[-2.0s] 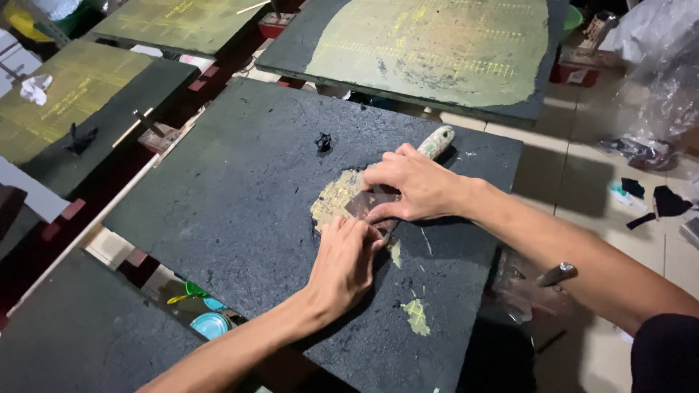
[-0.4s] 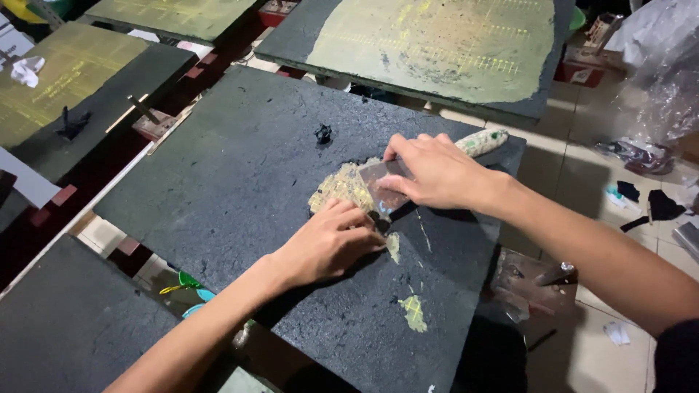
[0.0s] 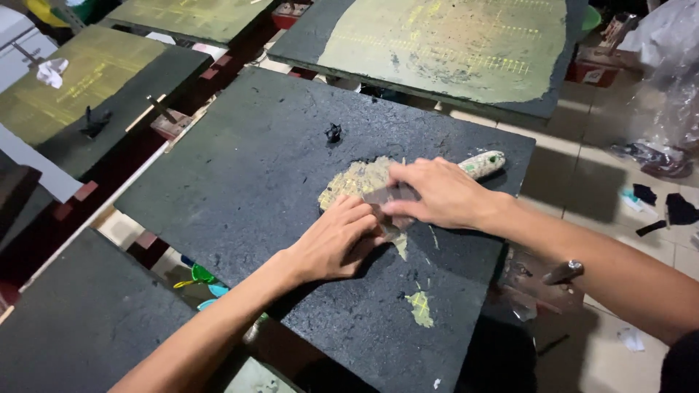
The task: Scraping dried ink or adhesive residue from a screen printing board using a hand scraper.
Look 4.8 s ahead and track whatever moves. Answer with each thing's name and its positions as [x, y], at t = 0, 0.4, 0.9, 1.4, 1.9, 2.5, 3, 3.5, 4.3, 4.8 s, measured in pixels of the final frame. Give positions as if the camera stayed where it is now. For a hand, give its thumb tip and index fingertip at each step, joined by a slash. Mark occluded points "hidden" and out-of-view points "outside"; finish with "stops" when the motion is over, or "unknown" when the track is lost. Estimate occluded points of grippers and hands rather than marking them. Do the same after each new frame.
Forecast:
metal scraper with white and green handle: [426, 188] [429, 191] [429, 193] [447, 182] [437, 185] [435, 189] [445, 191] [460, 201] [468, 182] [445, 199]
left hand: [382, 239]/[373, 237] [381, 241]/[371, 237] [343, 222]/[343, 230] [394, 265]/[386, 232] [393, 245]/[384, 240] [387, 246]/[374, 242] [390, 246]/[378, 244] [394, 259]/[384, 244] [395, 252]/[393, 242] [387, 243]/[378, 236]
right hand: [388, 208]/[397, 186] [394, 217]/[400, 193] [391, 217]/[393, 187] [406, 190]/[418, 165] [393, 201]/[401, 177] [393, 215]/[397, 188] [401, 218]/[406, 192] [414, 233]/[419, 205] [413, 193]/[427, 171] [400, 221]/[404, 194]

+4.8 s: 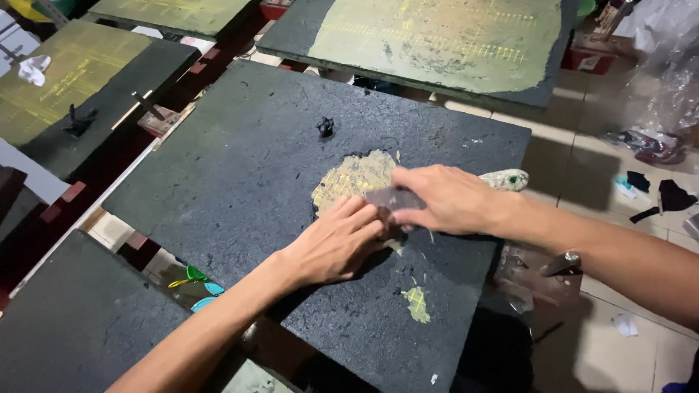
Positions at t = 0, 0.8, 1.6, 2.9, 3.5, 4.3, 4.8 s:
metal scraper with white and green handle: [439, 194] [436, 183] [434, 181] [438, 190] [429, 191] [450, 189] [463, 182]
small peeled strip of dark residue: hidden hidden hidden hidden hidden [389, 236] [384, 262]
left hand: [381, 241]/[373, 234] [378, 254]/[377, 249] [382, 255]/[370, 233] [384, 249]/[375, 242] [384, 250]/[373, 247] [381, 253]/[373, 246] [373, 266]/[373, 250]
right hand: [394, 218]/[398, 191] [395, 214]/[392, 187] [389, 195]/[398, 167] [392, 208]/[395, 183] [392, 220]/[385, 194] [416, 230]/[409, 201] [417, 200]/[424, 172]

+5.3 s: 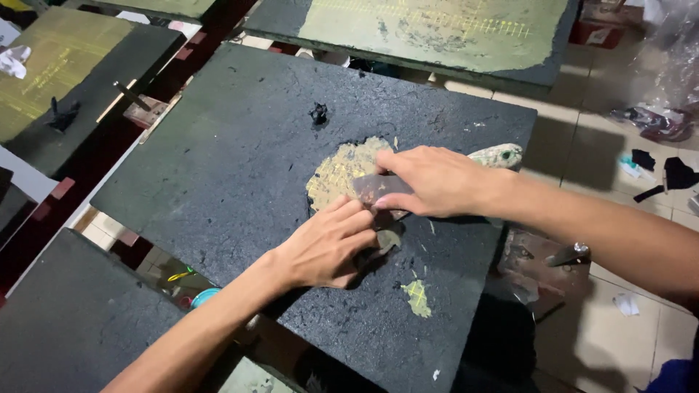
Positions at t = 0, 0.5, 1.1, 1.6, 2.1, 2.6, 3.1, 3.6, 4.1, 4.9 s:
metal scraper with white and green handle: [428, 178] [428, 186] [432, 192] [435, 137] [439, 143] stops
small peeled strip of dark residue: [377, 249] [376, 251] [332, 231] [335, 177] [297, 109] hidden hidden hidden hidden hidden
left hand: [363, 262]/[367, 240] [361, 263]/[363, 245] [337, 236]/[336, 226] [343, 182]/[334, 177] [291, 101]/[298, 105] [321, 111]/[316, 108] [325, 118]/[324, 112] [311, 102]/[304, 120] [306, 108]/[311, 88] [321, 114]/[315, 129]
right hand: [383, 203]/[383, 172] [389, 217]/[384, 194] [393, 228]/[385, 202] [386, 135]/[399, 111] [394, 143]/[404, 117] [394, 144]/[403, 121] stops

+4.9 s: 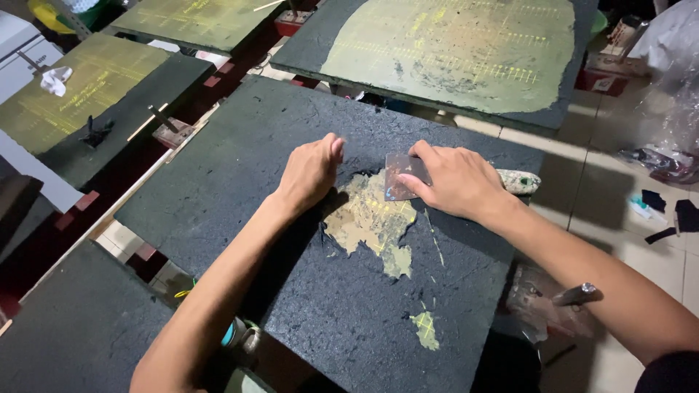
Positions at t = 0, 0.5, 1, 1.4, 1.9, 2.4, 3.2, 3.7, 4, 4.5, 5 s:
metal scraper with white and green handle: [452, 180] [453, 180] [454, 180] [453, 180] [452, 180] [456, 175] [425, 194] [429, 191] [431, 192] [426, 195] [427, 200]
left hand: [342, 143]/[334, 156] [339, 144]/[343, 131] [348, 143]/[357, 118] [360, 162]/[363, 139] [342, 144]/[328, 156] [368, 261]/[375, 242] [365, 246]/[353, 243] [362, 250]/[357, 243] [364, 249]/[348, 245] [356, 241]/[346, 240] [365, 252]/[353, 248]
right hand: [409, 180]/[418, 156] [408, 179]/[417, 157] [409, 179]/[418, 157] [409, 180]/[419, 158] [409, 180]/[418, 158] [411, 170]/[422, 147] [381, 207]/[382, 177] [386, 204]/[387, 173] [386, 204]/[390, 175] [383, 211]/[385, 179] [379, 218]/[382, 182]

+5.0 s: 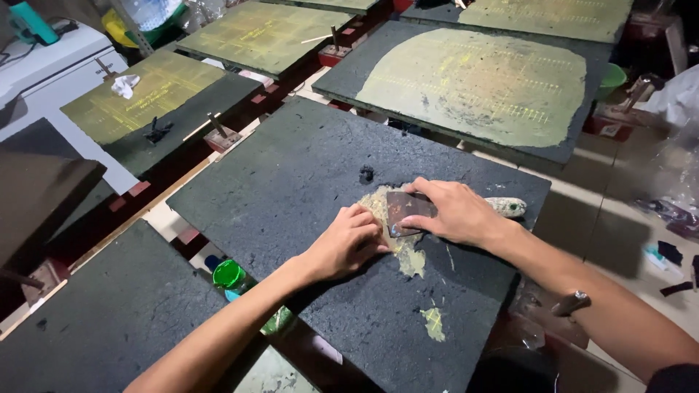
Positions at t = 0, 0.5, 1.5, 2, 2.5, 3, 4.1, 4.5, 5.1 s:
metal scraper with white and green handle: [448, 212] [443, 216] [456, 211] [441, 212] [442, 216] [454, 209] [428, 217] [448, 207] [442, 213]
left hand: [389, 250]/[379, 246] [388, 247]/[380, 243] [395, 257]/[389, 253] [394, 255]/[384, 250] [389, 252]/[381, 247] [380, 256]/[383, 238] [375, 248]/[367, 250] [378, 262]/[372, 255] [382, 253]/[371, 253]
right hand: [404, 222]/[409, 193] [402, 237]/[402, 208] [411, 219]/[416, 193] [398, 224]/[403, 197] [405, 240]/[404, 210] [409, 215]/[415, 190] [396, 240]/[391, 213] [407, 225]/[407, 197] [400, 230]/[403, 199]

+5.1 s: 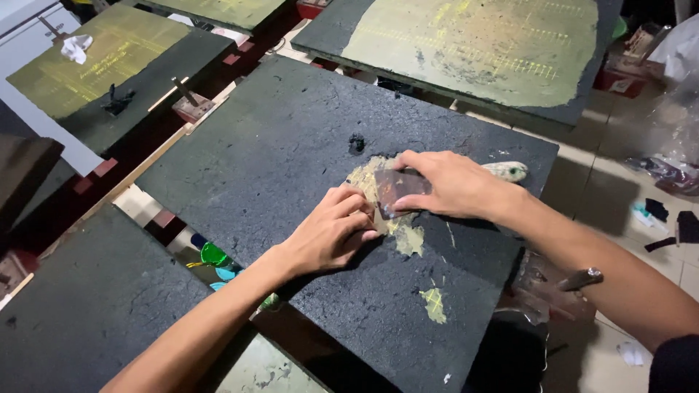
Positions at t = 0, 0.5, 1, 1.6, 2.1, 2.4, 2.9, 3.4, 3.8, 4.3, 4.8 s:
metal scraper with white and green handle: [442, 184] [425, 181] [428, 180] [451, 175] [434, 186] [441, 181] [442, 178] [438, 184] [437, 187] [444, 181] [426, 193]
left hand: [378, 232]/[367, 232] [380, 230]/[364, 233] [380, 232]/[366, 237] [383, 242]/[392, 203] [377, 237]/[363, 238] [364, 242]/[363, 241] [363, 241]/[358, 246] [360, 240]/[357, 244] [359, 240]/[361, 244] [380, 243]/[367, 215] [378, 239]/[360, 235]
right hand: [396, 206]/[399, 170] [389, 214]/[381, 180] [394, 219]/[382, 181] [401, 200]/[408, 169] [393, 212]/[394, 181] [397, 203]/[397, 172] [395, 201]/[397, 167] [393, 204]/[398, 175] [396, 214]/[389, 178] [397, 195]/[404, 163] [381, 213]/[382, 186]

